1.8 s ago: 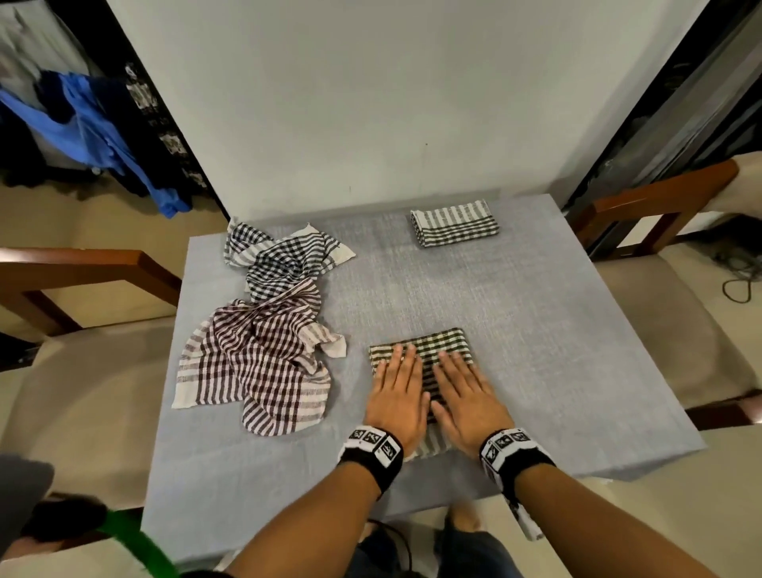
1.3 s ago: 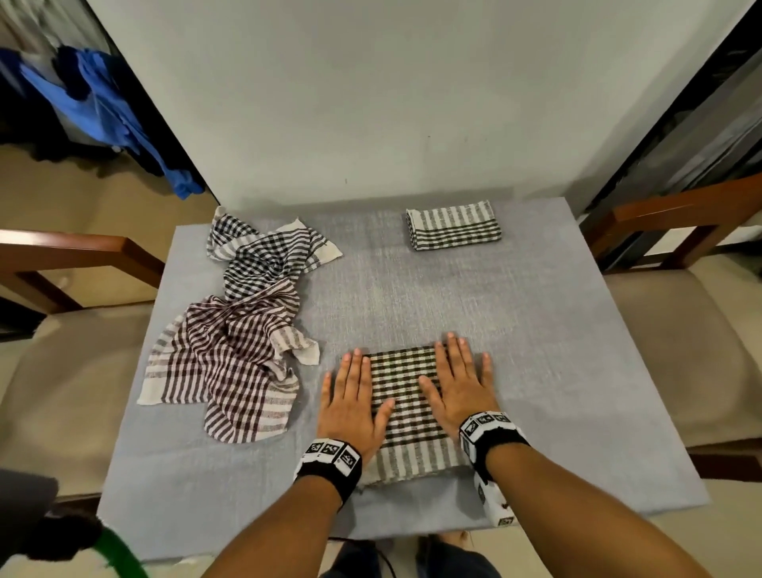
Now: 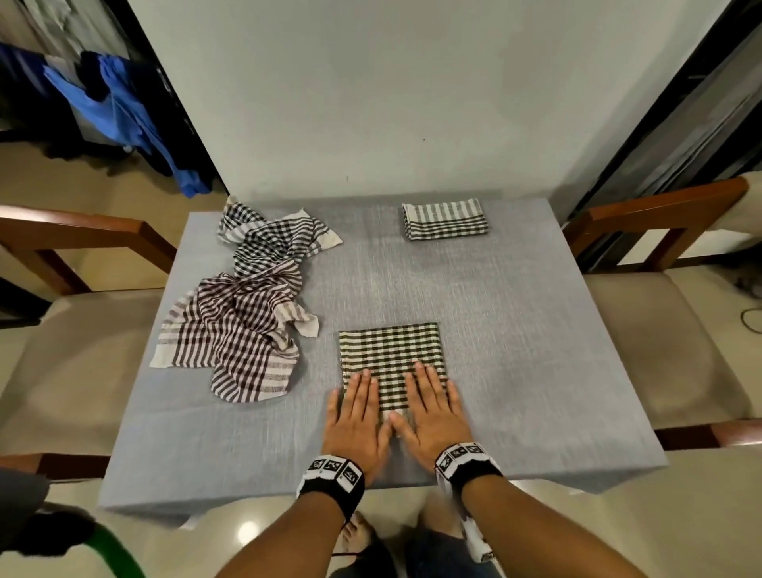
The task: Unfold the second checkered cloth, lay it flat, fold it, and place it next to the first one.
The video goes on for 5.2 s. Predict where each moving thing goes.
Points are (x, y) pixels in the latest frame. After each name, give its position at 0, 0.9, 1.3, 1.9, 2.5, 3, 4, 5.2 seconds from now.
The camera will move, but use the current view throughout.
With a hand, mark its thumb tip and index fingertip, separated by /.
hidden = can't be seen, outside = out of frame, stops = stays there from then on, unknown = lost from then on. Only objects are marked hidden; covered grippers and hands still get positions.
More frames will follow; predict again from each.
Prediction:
dark green and cream checkered cloth: (393, 377) (384, 369) (387, 387) (392, 443) (393, 434) (399, 391) (400, 375) (396, 385)
left hand: (386, 422)/(370, 390) (362, 371)/(342, 342) (386, 465)/(373, 415) (339, 515)/(365, 474) (362, 431)/(358, 417) (359, 374)/(350, 360) (386, 378)/(381, 345) (370, 375)/(352, 336)
right hand: (394, 415)/(412, 383) (412, 360)/(428, 328) (411, 444)/(422, 413) (455, 501)/(432, 465) (444, 421)/(445, 413) (440, 362)/(444, 358) (415, 373)/(427, 345) (438, 376)/(462, 359)

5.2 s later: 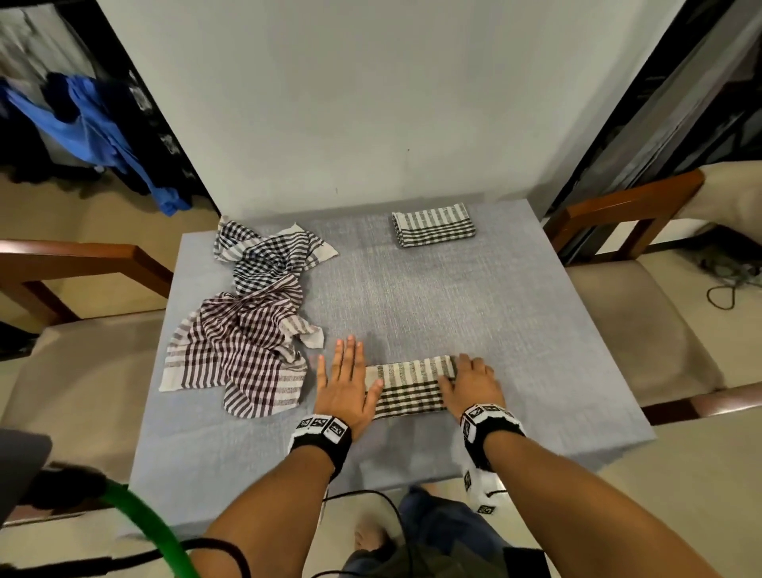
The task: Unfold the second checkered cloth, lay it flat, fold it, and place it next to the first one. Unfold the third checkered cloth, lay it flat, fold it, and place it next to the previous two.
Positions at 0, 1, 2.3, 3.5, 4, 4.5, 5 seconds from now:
dark green and cream checkered cloth: (410, 387) (417, 353) (508, 249) (517, 247) stops
maroon and white checkered cloth: (243, 348) (243, 348) (243, 348) (272, 342) (329, 327) (379, 300) (425, 280)
left hand: (380, 380)/(358, 344) (421, 359)/(398, 329) (450, 245)/(436, 234) (261, 346)/(253, 344) (279, 274)/(282, 268) (337, 292)/(323, 273) (429, 181)/(425, 205)
right hand: (442, 376)/(462, 357) (435, 333)/(430, 324) (534, 235)/(537, 236) (296, 355)/(302, 361) (323, 316)/(334, 295) (382, 239)/(385, 237) (457, 163)/(450, 167)

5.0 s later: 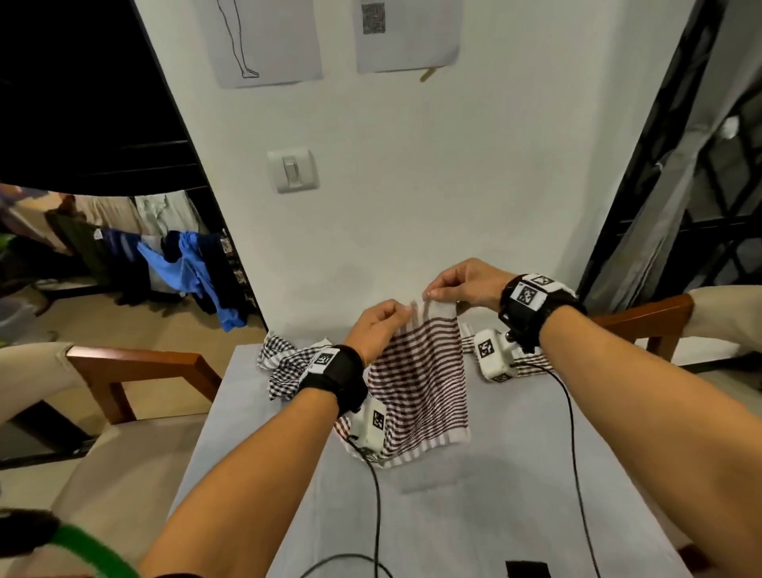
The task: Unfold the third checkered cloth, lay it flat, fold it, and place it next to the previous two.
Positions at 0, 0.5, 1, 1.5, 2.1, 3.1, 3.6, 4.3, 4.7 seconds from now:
maroon and white checkered cloth: (417, 384) (426, 359) (427, 353) (398, 315) (406, 442) (414, 483) stops
left hand: (410, 308)/(409, 325) (417, 302)/(403, 316) (314, 338)/(314, 339) (283, 272)/(283, 266) (304, 518)/(301, 517) (370, 464)/(363, 441) (379, 418)/(366, 395) (364, 405)/(354, 385) (393, 417)/(383, 393)
right hand: (429, 296)/(425, 298) (454, 250)/(455, 252) (497, 261)/(498, 260) (512, 241)/(499, 242) (525, 490)/(518, 495) (450, 461)/(460, 433) (422, 402)/(432, 382) (430, 391)/(439, 370) (393, 412)/(400, 389)

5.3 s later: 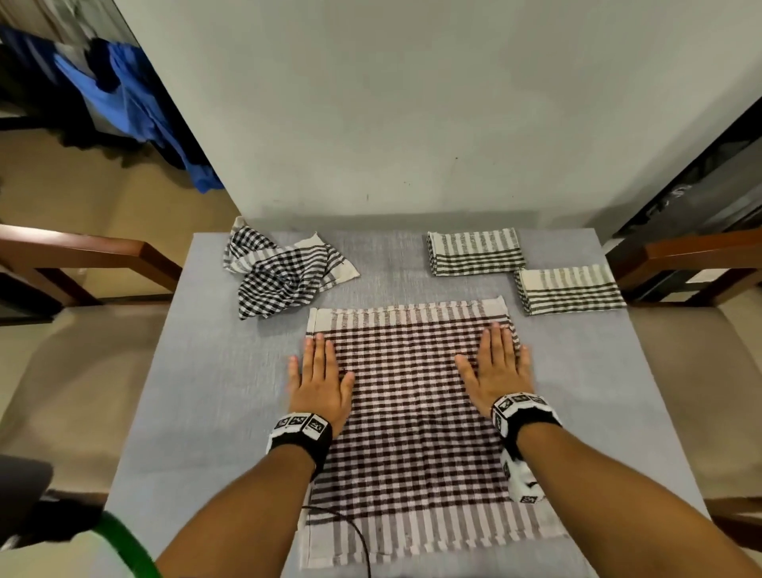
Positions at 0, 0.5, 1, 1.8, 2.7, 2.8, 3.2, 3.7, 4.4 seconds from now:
maroon and white checkered cloth: (419, 417) (414, 419) (417, 417) (424, 432) (423, 430) (420, 426) (416, 422) (418, 415) (427, 451)
left hand: (348, 372)/(328, 344) (352, 424)/(339, 386) (403, 467)/(395, 415) (424, 525)/(409, 470) (370, 381)/(360, 348) (354, 359)/(350, 332) (326, 339)/(340, 308) (328, 308)/(326, 301) (315, 409)/(310, 401)
right hand: (461, 358)/(485, 330) (448, 415)/(463, 378) (394, 454)/(410, 409) (418, 521)/(431, 465) (470, 385)/(468, 361) (471, 364)/(466, 340) (472, 317)/(467, 292) (485, 302)/(489, 289) (555, 400)/(539, 393)

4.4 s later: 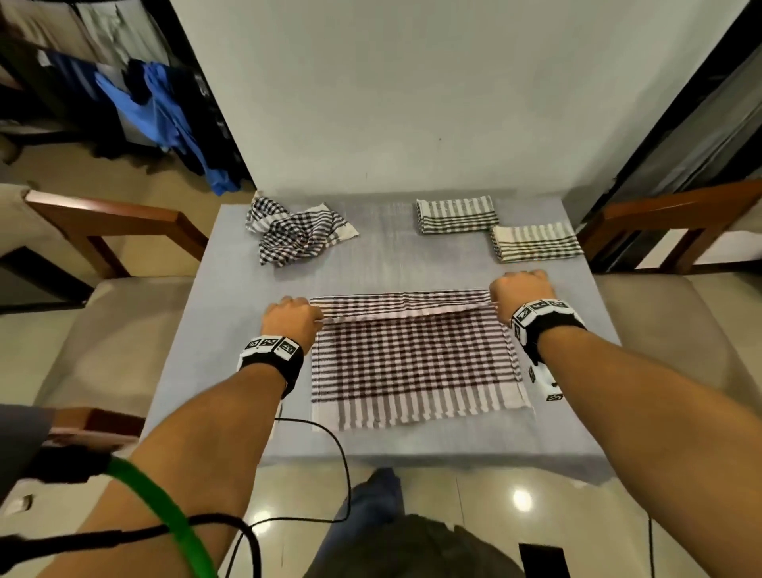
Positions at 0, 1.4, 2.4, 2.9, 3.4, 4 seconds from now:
maroon and white checkered cloth: (412, 352) (419, 377) (417, 372) stops
left hand: (322, 320)/(317, 318) (306, 447)/(319, 438) (371, 427)/(374, 422) (374, 442)/(375, 428) (412, 365)/(403, 337) (363, 348)/(341, 322)
right hand: (512, 305)/(501, 304) (542, 416)/(528, 410) (442, 417)/(440, 413) (442, 426)/(442, 417) (420, 362)/(429, 332) (466, 334)/(488, 312)

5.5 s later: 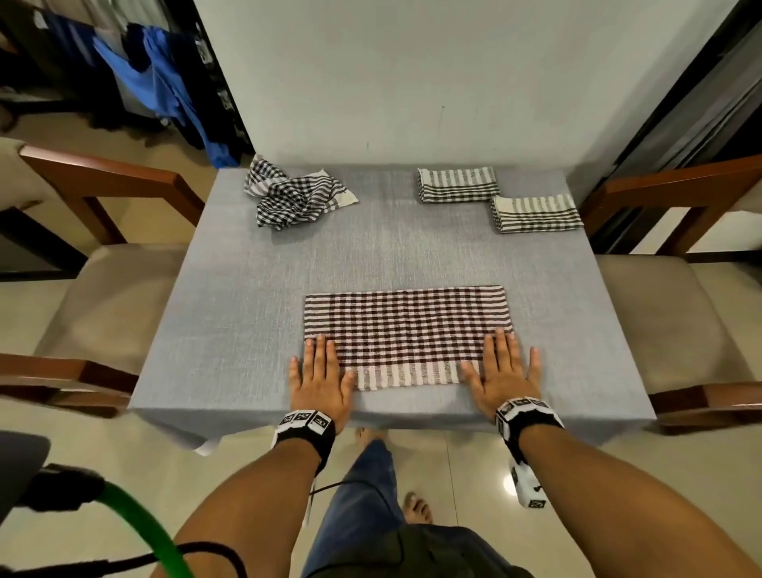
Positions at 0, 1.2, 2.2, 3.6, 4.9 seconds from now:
maroon and white checkered cloth: (408, 337) (409, 338) (363, 326) (355, 333) (355, 335)
left hand: (347, 371)/(326, 344) (431, 394)/(412, 354) (338, 312)/(331, 326) (311, 303)/(310, 304) (348, 351)/(341, 317)
right hand: (467, 364)/(492, 336) (499, 353)/(516, 349) (336, 355)/(333, 342) (310, 391)/(312, 385) (365, 350)/(390, 326)

